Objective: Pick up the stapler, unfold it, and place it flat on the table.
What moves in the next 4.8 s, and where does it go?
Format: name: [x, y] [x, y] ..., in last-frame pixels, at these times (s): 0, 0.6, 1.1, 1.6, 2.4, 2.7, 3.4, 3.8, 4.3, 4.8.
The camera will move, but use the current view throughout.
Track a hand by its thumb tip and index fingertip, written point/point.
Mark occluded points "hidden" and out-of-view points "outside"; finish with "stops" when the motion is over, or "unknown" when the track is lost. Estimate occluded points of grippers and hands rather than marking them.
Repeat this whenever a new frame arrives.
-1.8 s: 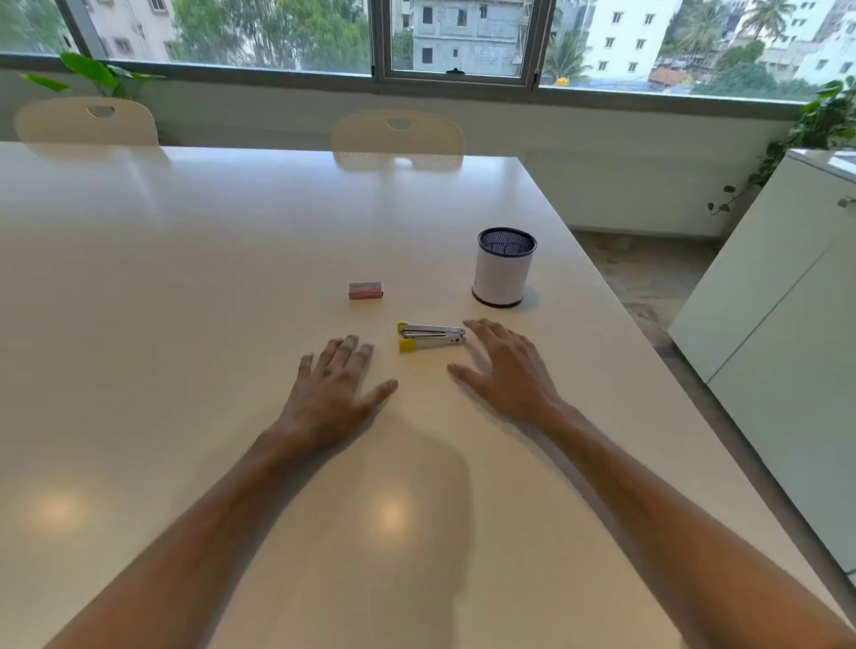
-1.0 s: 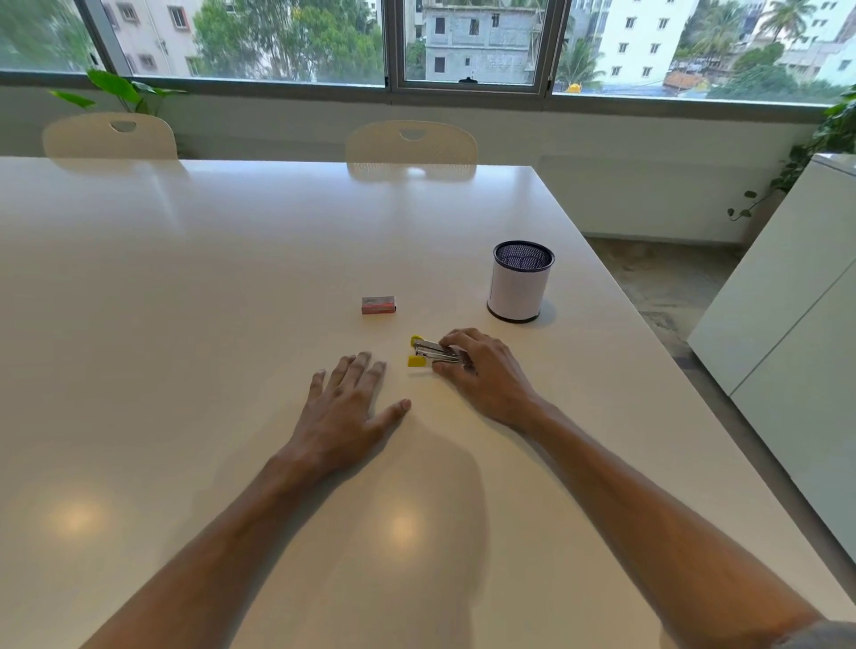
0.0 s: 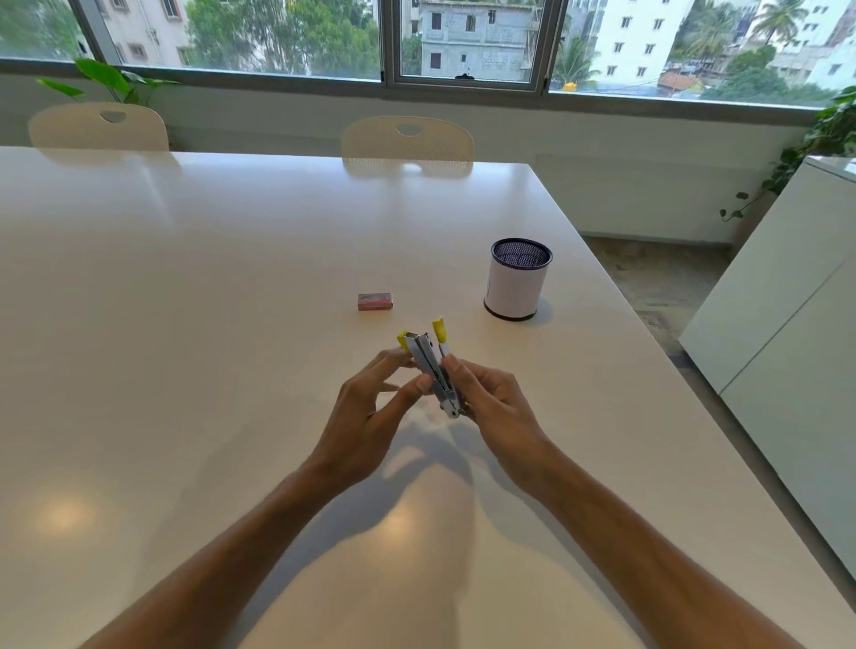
silver stapler with yellow tips: [435, 369] [430, 383] [428, 384] [431, 386] [442, 373] [450, 372] [450, 371] [442, 377] [443, 391] [447, 398]
left hand: [425, 374]/[437, 350] [419, 371]/[432, 355] [421, 375]/[442, 361] [429, 381]/[445, 371] [437, 398]/[440, 376] [453, 408]/[444, 377] [442, 401]/[449, 370] [433, 392]/[443, 360] [442, 396]/[453, 380] [445, 406]/[457, 386]
right hand: [448, 357]/[412, 368] [446, 368]/[411, 379] [442, 367]/[440, 349] [440, 374]/[433, 360] [427, 376]/[448, 324] [439, 362]/[462, 317] [435, 366]/[462, 320] [451, 362]/[446, 339] [452, 364]/[447, 360] [447, 374]/[449, 371]

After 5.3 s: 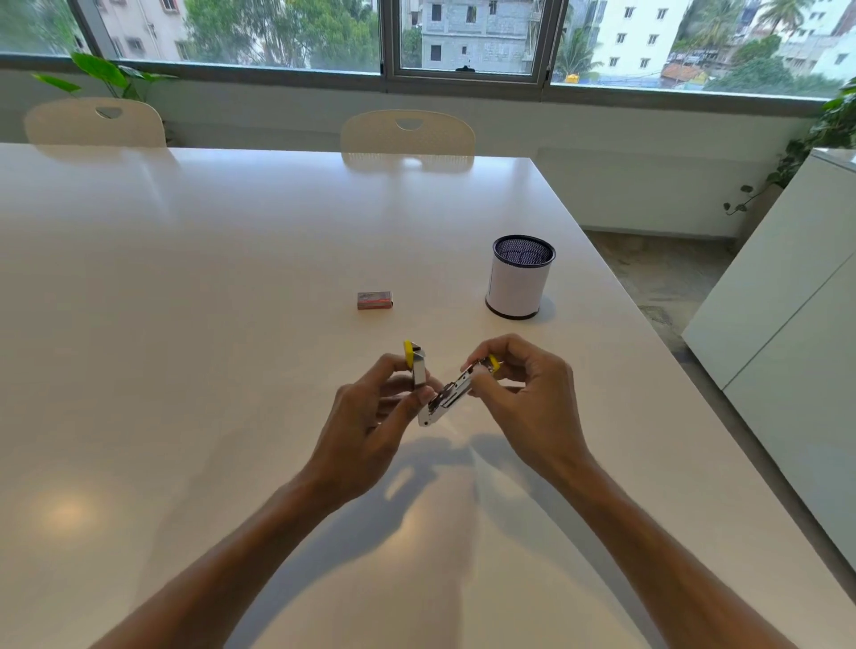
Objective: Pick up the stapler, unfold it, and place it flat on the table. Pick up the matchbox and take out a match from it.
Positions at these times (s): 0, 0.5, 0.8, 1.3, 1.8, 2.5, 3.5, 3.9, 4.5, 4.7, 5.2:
silver stapler with yellow tips: [440, 395] [418, 400] [420, 412] [421, 420] [430, 418] [425, 416] [429, 426] [430, 427] [427, 427] [426, 427] [432, 432]
left hand: [427, 387]/[427, 380] [387, 400]/[390, 380] [387, 418]/[388, 401] [384, 430]/[383, 415] [455, 422]/[454, 420] [458, 418]/[455, 417] [460, 435]/[457, 407] [440, 432]/[447, 400] [442, 434]/[448, 385] [443, 434]/[447, 383] [451, 439]/[453, 391]
right hand: [469, 366]/[468, 362] [478, 405]/[479, 390] [483, 420]/[478, 410] [488, 424]/[483, 416] [487, 422]/[482, 419] [447, 410]/[445, 406] [503, 449]/[495, 431] [488, 453]/[476, 432] [465, 431]/[447, 428] [459, 432]/[440, 428] [450, 438]/[444, 434]

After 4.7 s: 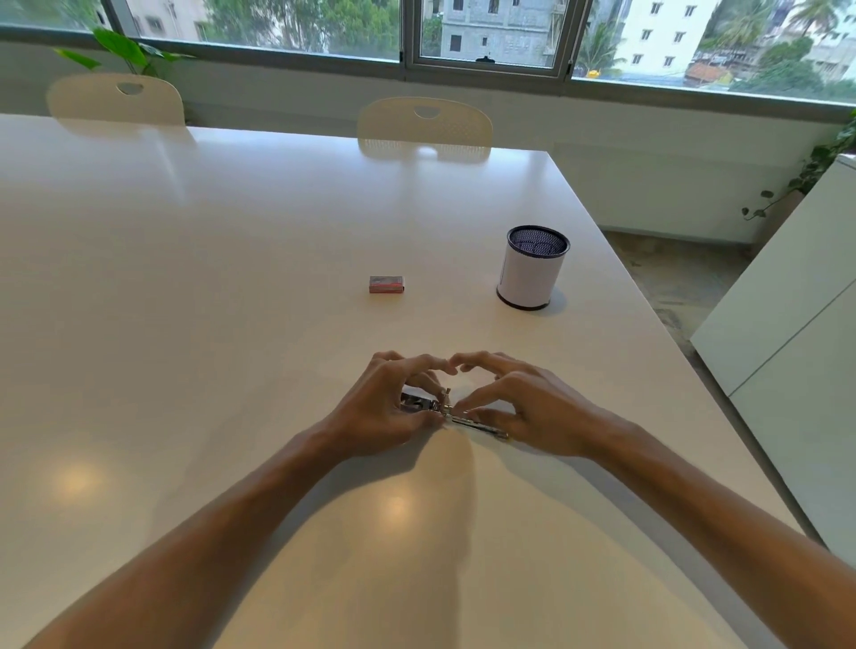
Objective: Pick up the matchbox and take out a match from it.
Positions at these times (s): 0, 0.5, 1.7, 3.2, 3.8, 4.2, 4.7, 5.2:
small red and grey staple box: [387, 284] [387, 284] [387, 284] [387, 284] [409, 301] [431, 335] [442, 360] [441, 360]
left hand: [449, 416]/[456, 367] [458, 421]/[461, 375] [443, 401]/[450, 369] [385, 354]/[405, 342] [374, 327]/[373, 301] [391, 331]/[412, 313] [417, 354]/[442, 339] [420, 357]/[434, 339]
right hand: [466, 415]/[446, 410] [456, 419]/[450, 415] [549, 220]/[549, 218] [391, 290]/[402, 267] [420, 315]/[422, 292] [441, 354]/[441, 320] [454, 376]/[455, 343] [493, 351]/[490, 327]

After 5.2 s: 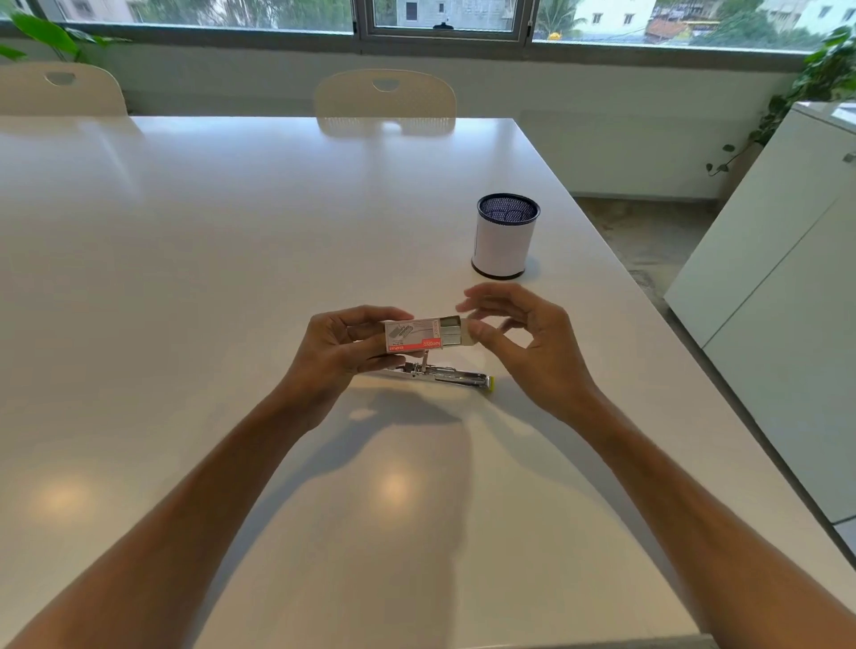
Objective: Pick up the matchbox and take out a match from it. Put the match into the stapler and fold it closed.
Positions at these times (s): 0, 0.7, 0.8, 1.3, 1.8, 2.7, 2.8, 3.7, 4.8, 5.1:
small red and grey staple box: [419, 335] [423, 346] [420, 343] [389, 316] [378, 301] [408, 323] [410, 325] [357, 287] [365, 263] [365, 263]
short silver strip of staples: hidden hidden hidden [467, 322] [454, 342] [458, 333] [457, 336] [463, 328] [438, 364] [435, 369]
left hand: [398, 334]/[411, 315] [406, 348]/[419, 329] [404, 343]/[417, 326] [357, 316]/[380, 302] [363, 321]/[369, 290] [405, 351]/[405, 308] [411, 356]/[408, 309] [354, 298]/[351, 282] [371, 328]/[375, 297] [426, 377]/[419, 351]
right hand: [470, 321]/[466, 298] [460, 348]/[450, 338] [464, 338]/[459, 330] [481, 321]/[471, 312] [459, 347]/[456, 335] [463, 331]/[447, 319] [463, 333]/[447, 319] [469, 329]/[462, 325] [444, 363]/[439, 355] [437, 371]/[437, 360]

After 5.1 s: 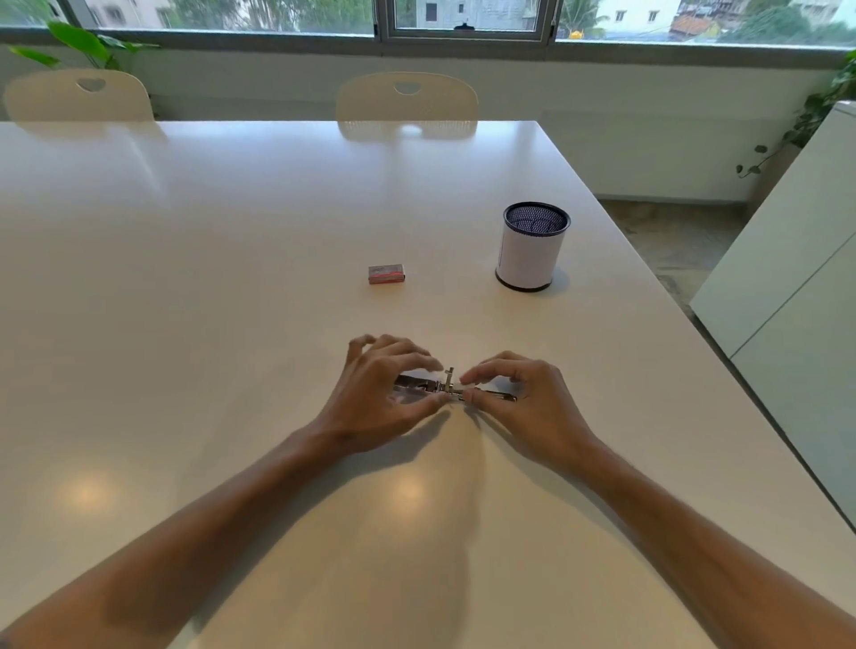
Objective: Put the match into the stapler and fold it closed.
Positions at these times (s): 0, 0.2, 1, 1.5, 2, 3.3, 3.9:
silver stapler with yellow tips: [440, 388] [440, 389] [441, 389] [444, 393] [453, 395] [458, 400] [449, 396]
left hand: [450, 397]/[442, 368] [455, 395]/[454, 379] [456, 396]/[457, 386] [455, 396]/[458, 393] [449, 386]/[458, 373] [462, 401]/[486, 362] [403, 399]/[402, 393]
right hand: [461, 390]/[461, 379] [462, 390]/[462, 381] [458, 392]/[460, 382] [469, 407]/[454, 398] [499, 410]/[487, 402] [504, 411]/[500, 395] [505, 411]/[508, 405]

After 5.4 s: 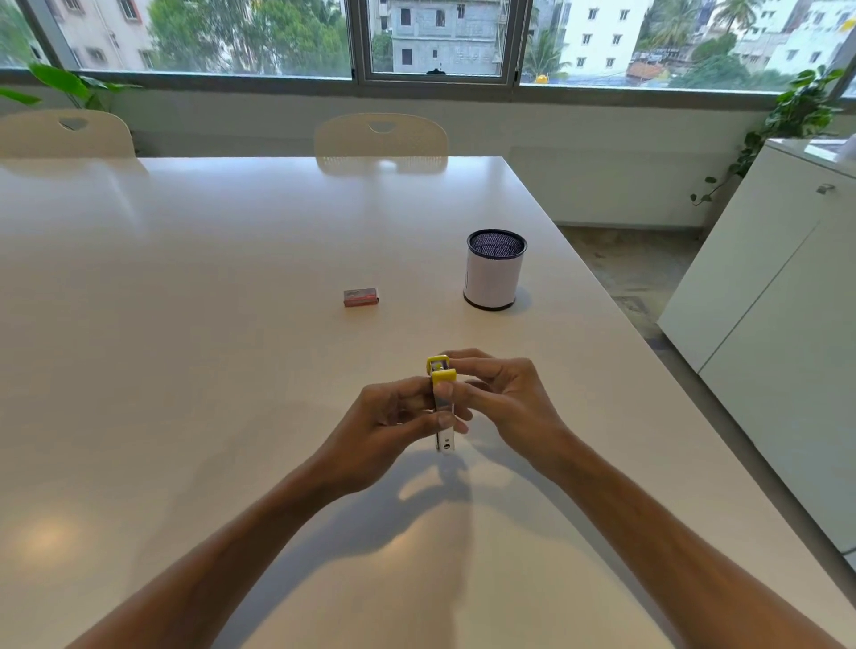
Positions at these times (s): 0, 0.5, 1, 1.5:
silver stapler with yellow tips: [444, 401] [446, 363] [437, 355] [422, 335]
left hand: [446, 414]/[457, 393] [439, 422]/[440, 384] [401, 402]/[380, 359] [400, 400]/[375, 355]
right hand: [438, 383]/[428, 368] [438, 367]/[437, 335] [427, 365]/[421, 337] [411, 344]/[406, 318]

